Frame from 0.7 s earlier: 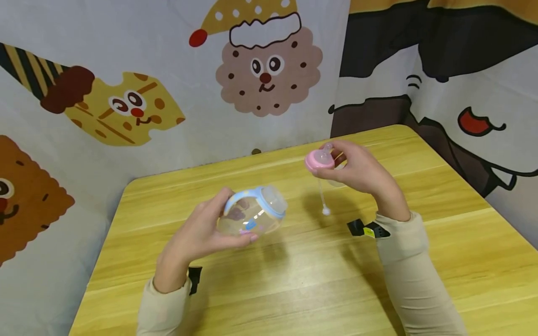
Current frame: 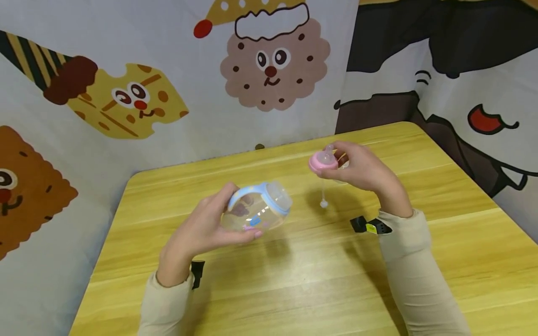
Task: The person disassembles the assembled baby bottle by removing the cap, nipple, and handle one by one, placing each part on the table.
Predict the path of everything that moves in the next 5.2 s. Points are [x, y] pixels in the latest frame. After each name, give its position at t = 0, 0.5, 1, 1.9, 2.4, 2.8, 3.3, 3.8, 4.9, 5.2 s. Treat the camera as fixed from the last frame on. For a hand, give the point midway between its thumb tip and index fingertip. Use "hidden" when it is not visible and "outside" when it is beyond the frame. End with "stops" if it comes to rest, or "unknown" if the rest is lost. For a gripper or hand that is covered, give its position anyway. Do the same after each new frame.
pink nipple ring with straw: [324, 162] [323, 164] [325, 167] [326, 167] [319, 167] [311, 166] [308, 171] [305, 174] stops
right hand: [323, 167] [321, 167] [322, 171] [320, 169] [317, 163] [313, 163] [312, 167] [312, 170] stops

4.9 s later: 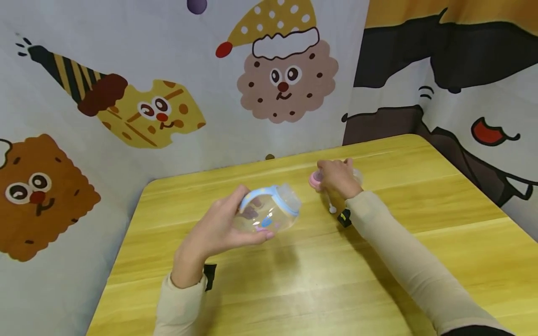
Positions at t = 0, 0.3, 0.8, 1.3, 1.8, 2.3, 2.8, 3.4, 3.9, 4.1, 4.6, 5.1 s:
clear baby bottle body: [266, 211] [265, 212] [265, 212] [260, 213] [259, 208] [258, 205] stops
blue and white bottle handle: [284, 202] [283, 202] [282, 202] [278, 201] [274, 195] [274, 191] [272, 188] [271, 187] [271, 186] [273, 184] [281, 171] [296, 156]
left hand: [265, 222] [264, 223] [264, 224] [261, 223] [260, 218] [258, 215] [255, 211] [253, 211] [252, 213] stops
right hand: [320, 181] [320, 182] [321, 184] [320, 182] [328, 161] [312, 165] [292, 197] [277, 216] [277, 216] [277, 211] [293, 198] [305, 183]

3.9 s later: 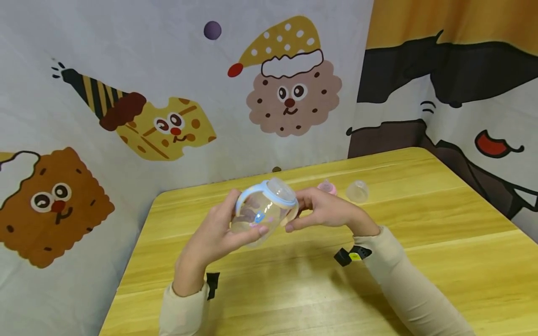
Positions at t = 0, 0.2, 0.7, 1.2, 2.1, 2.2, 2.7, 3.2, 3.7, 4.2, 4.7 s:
blue and white bottle handle: [278, 194] [280, 192] [288, 179] [302, 165] [297, 148] [296, 146] [296, 143] [295, 146] [294, 147] [290, 155] [285, 166]
right hand: [284, 223] [285, 218] [300, 205] [311, 192] [317, 176] [317, 175] [317, 169] [315, 169] [314, 171] [311, 177] [306, 185]

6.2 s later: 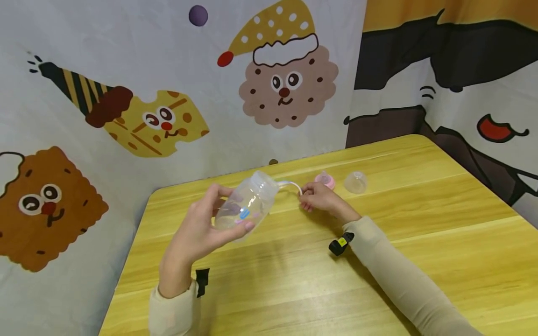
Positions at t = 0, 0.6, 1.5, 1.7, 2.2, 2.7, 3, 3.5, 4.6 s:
clear baby bottle body: [247, 203] [248, 203] [249, 203] [248, 202] [245, 203] [237, 201] [235, 200] [229, 198] [229, 195]
left hand: [244, 213] [244, 213] [246, 213] [246, 213] [243, 213] [235, 208] [233, 207] [228, 200] [232, 197]
right hand: [301, 199] [302, 198] [303, 188] [304, 187] [311, 171] [341, 151] [359, 142] [365, 138] [369, 138]

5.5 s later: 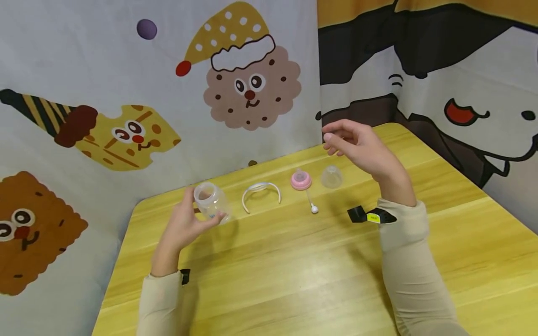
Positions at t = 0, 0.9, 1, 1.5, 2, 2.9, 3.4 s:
left hand: [214, 202] [217, 203] [218, 203] [218, 202] [219, 203] [218, 209] [197, 193]
right hand: [327, 135] [328, 131] [329, 132] [329, 133] [329, 133] [346, 119] [345, 121]

